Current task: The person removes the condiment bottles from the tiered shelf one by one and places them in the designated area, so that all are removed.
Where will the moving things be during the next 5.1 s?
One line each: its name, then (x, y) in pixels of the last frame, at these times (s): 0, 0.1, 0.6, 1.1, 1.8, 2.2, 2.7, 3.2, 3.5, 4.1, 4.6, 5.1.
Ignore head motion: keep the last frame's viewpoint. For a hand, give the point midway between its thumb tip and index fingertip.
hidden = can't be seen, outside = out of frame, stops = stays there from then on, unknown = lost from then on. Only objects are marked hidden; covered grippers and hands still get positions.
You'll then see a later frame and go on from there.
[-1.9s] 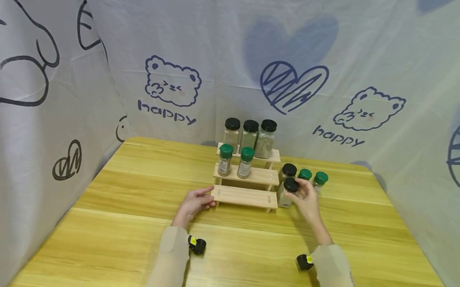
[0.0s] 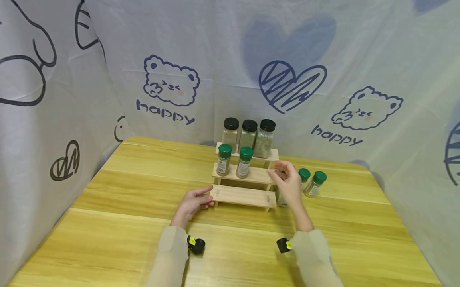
small green-capped spice bottle: (244, 163) (244, 163) (244, 163) (244, 162) (246, 163) (249, 164) (255, 167) (264, 174) (270, 177) (279, 187) (292, 194) (306, 195)
right hand: (268, 165) (265, 164) (253, 157) (245, 153) (248, 155) (248, 155) (255, 158) (264, 165) (271, 169) (281, 178) (294, 186) (307, 187)

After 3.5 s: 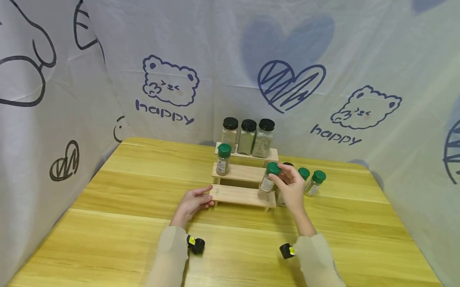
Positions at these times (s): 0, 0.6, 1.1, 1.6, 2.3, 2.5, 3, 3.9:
small green-capped spice bottle: (270, 177) (279, 186) (291, 194) (306, 194) stops
right hand: (270, 169) (280, 177) (293, 185) (307, 186) (304, 185) (303, 185) (302, 186) (308, 187)

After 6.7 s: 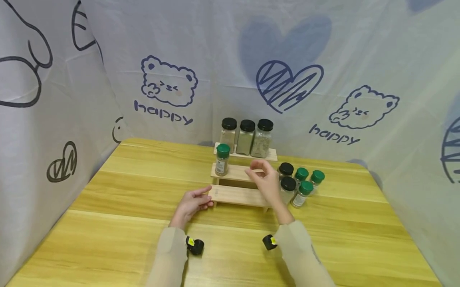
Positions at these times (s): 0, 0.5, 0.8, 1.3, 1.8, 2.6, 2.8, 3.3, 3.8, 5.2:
small green-capped spice bottle: (222, 160) (222, 160) (222, 160) (222, 160) (225, 161) (237, 168) (241, 169) (252, 176) (262, 183) (316, 198)
right hand: (246, 165) (235, 156) (230, 154) (223, 153) (226, 154) (239, 159) (242, 161) (253, 168) (264, 175) (317, 191)

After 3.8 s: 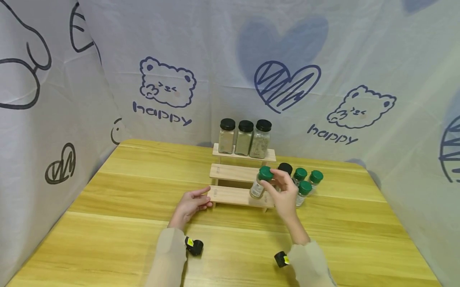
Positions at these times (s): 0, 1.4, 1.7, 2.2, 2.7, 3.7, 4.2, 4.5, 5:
small green-capped spice bottle: (261, 183) (315, 198) (320, 197) (318, 194) stops
right hand: (263, 175) (316, 191) (320, 190) (318, 187) (315, 188) (317, 187) (320, 186) (318, 186) (304, 185)

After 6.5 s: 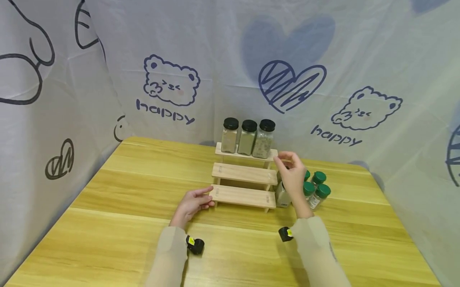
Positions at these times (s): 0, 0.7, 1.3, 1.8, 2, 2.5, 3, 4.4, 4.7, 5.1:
large black-lidded glass spice jar: (264, 139) (264, 139) (264, 139) (264, 139) (264, 139) (264, 140) (267, 141) (280, 163) (281, 171) (284, 185)
right hand: (273, 155) (269, 133) (263, 127) (262, 129) (262, 131) (263, 132) (265, 135) (282, 155) (284, 165) (288, 178)

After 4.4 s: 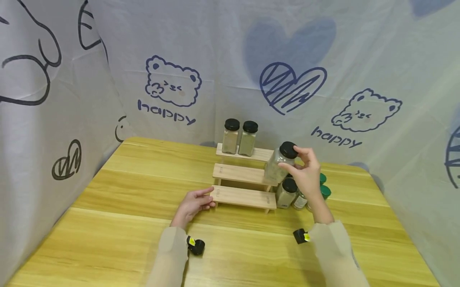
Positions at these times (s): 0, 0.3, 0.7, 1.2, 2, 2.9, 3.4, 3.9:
large black-lidded glass spice jar: (280, 163) (282, 172) (285, 185) (293, 195) (291, 205) (290, 209) stops
right hand: (283, 156) (285, 165) (289, 178) (296, 189) (293, 200) (291, 203) (291, 202) (296, 196)

